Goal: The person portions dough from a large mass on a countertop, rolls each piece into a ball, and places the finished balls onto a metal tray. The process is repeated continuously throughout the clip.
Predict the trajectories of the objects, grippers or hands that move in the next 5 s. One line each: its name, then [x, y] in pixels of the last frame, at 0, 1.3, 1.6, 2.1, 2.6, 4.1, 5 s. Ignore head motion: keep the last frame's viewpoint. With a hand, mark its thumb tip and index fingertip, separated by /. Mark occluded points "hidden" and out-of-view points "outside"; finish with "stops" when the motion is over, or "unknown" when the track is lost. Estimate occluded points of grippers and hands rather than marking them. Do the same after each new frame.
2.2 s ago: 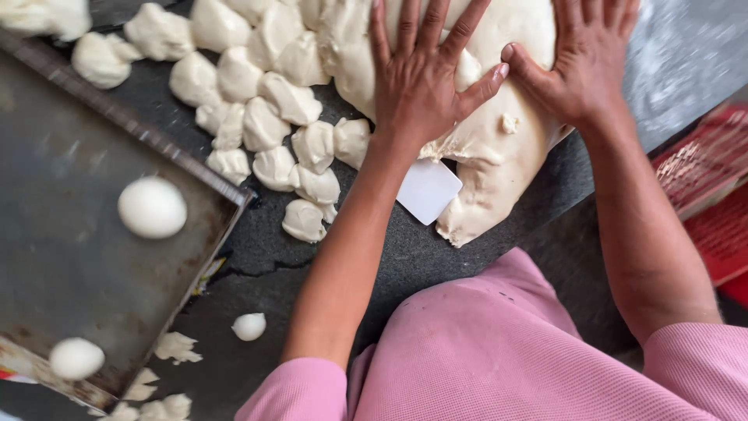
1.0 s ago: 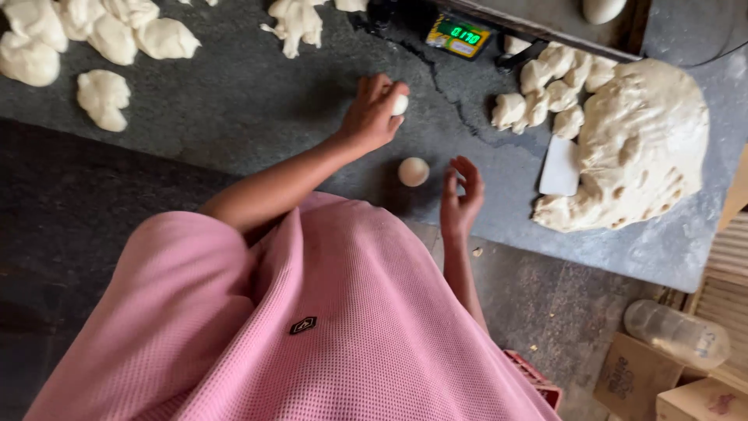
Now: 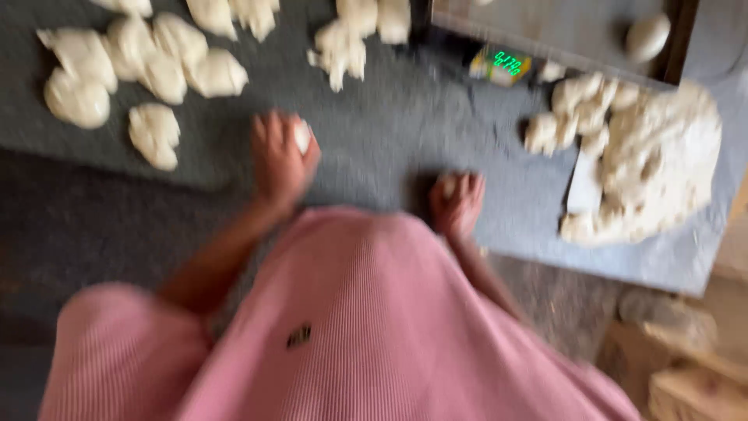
dough ball: [298, 137] [292, 132] hidden hidden hidden [360, 166] [319, 137]
dough ball: [450, 187] [488, 167] hidden hidden hidden [443, 166] hidden
left hand: [318, 124]/[305, 121] [321, 120]/[310, 131] [344, 84]/[330, 85] [343, 123]/[335, 124] [341, 102]/[334, 104] [367, 143]/[362, 146] [322, 124]/[314, 127]
right hand: [438, 174]/[450, 167] [469, 159]/[481, 154] [455, 133]/[464, 127] [444, 152]/[449, 154] [439, 141]/[442, 142] [433, 167]/[441, 160] [413, 161]/[417, 163]

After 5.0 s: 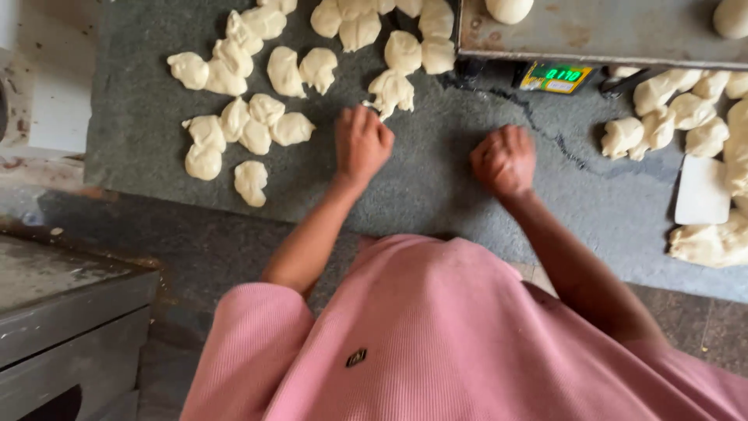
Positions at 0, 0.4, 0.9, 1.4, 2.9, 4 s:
dough ball: [383, 150] [366, 141] [375, 139] outside [597, 28] [597, 28]
dough ball: hidden hidden [468, 155] outside [672, 29] [679, 32]
dough portion: [707, 137] [707, 137] [707, 137] [707, 137] [707, 137] [694, 147]
left hand: [384, 137]/[378, 141] [383, 141]/[379, 143] [392, 148]/[385, 123] [587, 3]/outside [675, 60]/outside [523, 189]/[524, 155]
right hand: [479, 156]/[483, 156] [467, 151]/[473, 153] [460, 164]/[463, 137] outside [540, 196]/[568, 172] [684, 142]/[706, 126]

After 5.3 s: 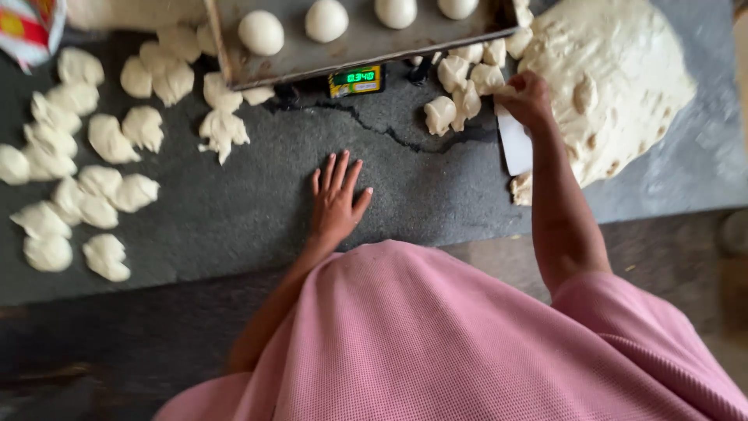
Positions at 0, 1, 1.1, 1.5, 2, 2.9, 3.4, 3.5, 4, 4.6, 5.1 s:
dough portion: [505, 94] [341, 169] [321, 180] [311, 205] [310, 202] [256, 181] hidden hidden hidden [270, 213] [265, 218]
dough portion: [439, 115] [439, 115] [439, 115] [446, 117] [445, 129] hidden hidden hidden hidden [405, 189] [405, 189]
left hand: [369, 189]/[358, 160] [339, 174]/[330, 159] [317, 180]/[311, 170] [301, 198]/[306, 199] [320, 204]/[297, 183] [258, 178]/[247, 181] [270, 172]/[257, 171] [245, 157]/[234, 159] [258, 162]/[249, 162] [276, 208]/[267, 200] [276, 212]/[268, 200]
right hand: [498, 96]/[509, 83] [418, 113]/[421, 93] [428, 104]/[430, 83] [440, 128]/[439, 106] [449, 131]/[448, 117] [455, 158]/[466, 153] [416, 165]/[420, 162] [436, 156]/[440, 154] [424, 154]/[427, 154] [507, 160]/[514, 149] [496, 162]/[503, 152]

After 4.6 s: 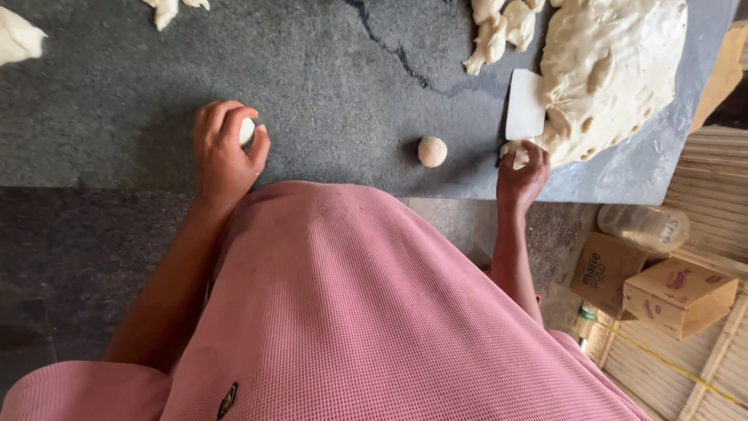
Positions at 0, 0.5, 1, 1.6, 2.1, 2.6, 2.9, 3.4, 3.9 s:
dough portion: [243, 130] [237, 133] [240, 128] [273, 113] [309, 111] [244, 95] [153, 146] [252, 117] [264, 141]
dough portion: [432, 151] [432, 151] [432, 151] [432, 151] [432, 151] [428, 165] [425, 172] [462, 175] [518, 178]
left hand: [258, 127]/[250, 113] [258, 132]/[251, 114] [254, 129]/[246, 114] [266, 73]/[277, 74] [336, 108]/[328, 96] [263, 93]/[253, 82] [171, 133]/[156, 127] [262, 109]/[251, 94] [270, 146]/[273, 129]
right hand: [511, 150]/[520, 141] [497, 148]/[507, 139] [456, 146]/[449, 137] [299, 135]/[281, 97] [346, 110]/[340, 95] [392, 135]/[389, 114] [418, 171]/[423, 148] [453, 173]/[471, 155] [505, 180]/[521, 170]

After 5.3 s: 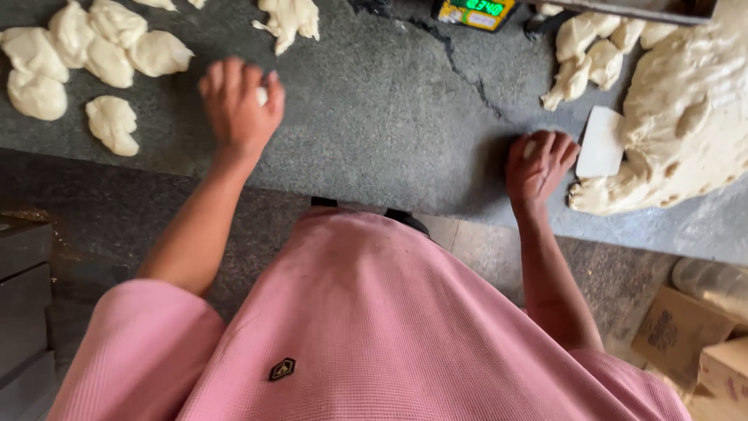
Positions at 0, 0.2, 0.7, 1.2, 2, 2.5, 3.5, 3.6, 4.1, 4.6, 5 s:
dough portion: [259, 96] [303, 143] [311, 134] [320, 125] [384, 149] [408, 163] [356, 152] [360, 163] [295, 134] [331, 111] [330, 132]
dough portion: [531, 150] [520, 153] [492, 161] [462, 170] [462, 176] hidden [467, 204] [467, 204] [462, 204] [467, 193] [470, 184]
left hand: [279, 82]/[267, 82] [310, 130]/[302, 138] [343, 120]/[336, 125] [336, 123]/[331, 126] [399, 163]/[394, 138] [426, 164]/[419, 151] [371, 153]/[359, 143] [376, 157]/[361, 145] [313, 138]/[300, 120] [337, 100]/[327, 103] [342, 117]/[339, 124]
right hand: [518, 142]/[529, 141] [456, 164]/[466, 164] [462, 157]/[468, 162] [448, 166]/[453, 169] [452, 166]/[464, 152] [428, 173]/[430, 157] [661, 239]/[705, 230] [627, 226]/[673, 236] [447, 208]/[452, 192] [492, 147]/[501, 151] [472, 162]/[480, 164]

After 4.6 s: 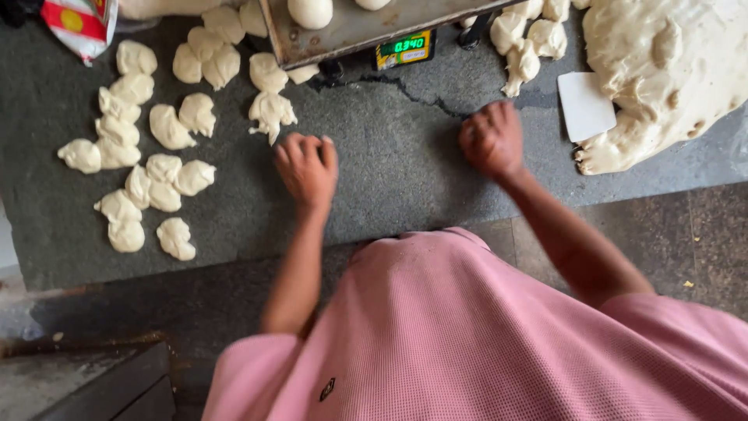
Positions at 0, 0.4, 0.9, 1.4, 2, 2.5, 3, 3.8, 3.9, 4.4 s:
dough portion: [318, 153] [324, 170] [331, 190] [348, 165] [415, 174] [397, 177] [353, 185] [294, 199] [302, 197] [340, 189]
dough portion: [461, 176] [461, 167] [462, 156] hidden hidden [475, 164] [461, 164] [469, 167] hidden hidden
left hand: [320, 143]/[313, 149] [330, 154]/[328, 161] [334, 160]/[312, 149] [363, 173]/[349, 150] [435, 177]/[424, 160] [401, 169]/[404, 158] [359, 176]/[354, 173] [299, 174]/[297, 179] [325, 170]/[322, 176] [345, 160]/[329, 154]
right hand: [470, 127]/[478, 127] [456, 147]/[463, 146] [455, 153]/[460, 144] [427, 158]/[430, 141] [435, 171]/[433, 162] [598, 108]/[586, 109] [456, 165]/[471, 147] [460, 154]/[466, 151] [450, 160]/[455, 157] [440, 165]/[447, 145]

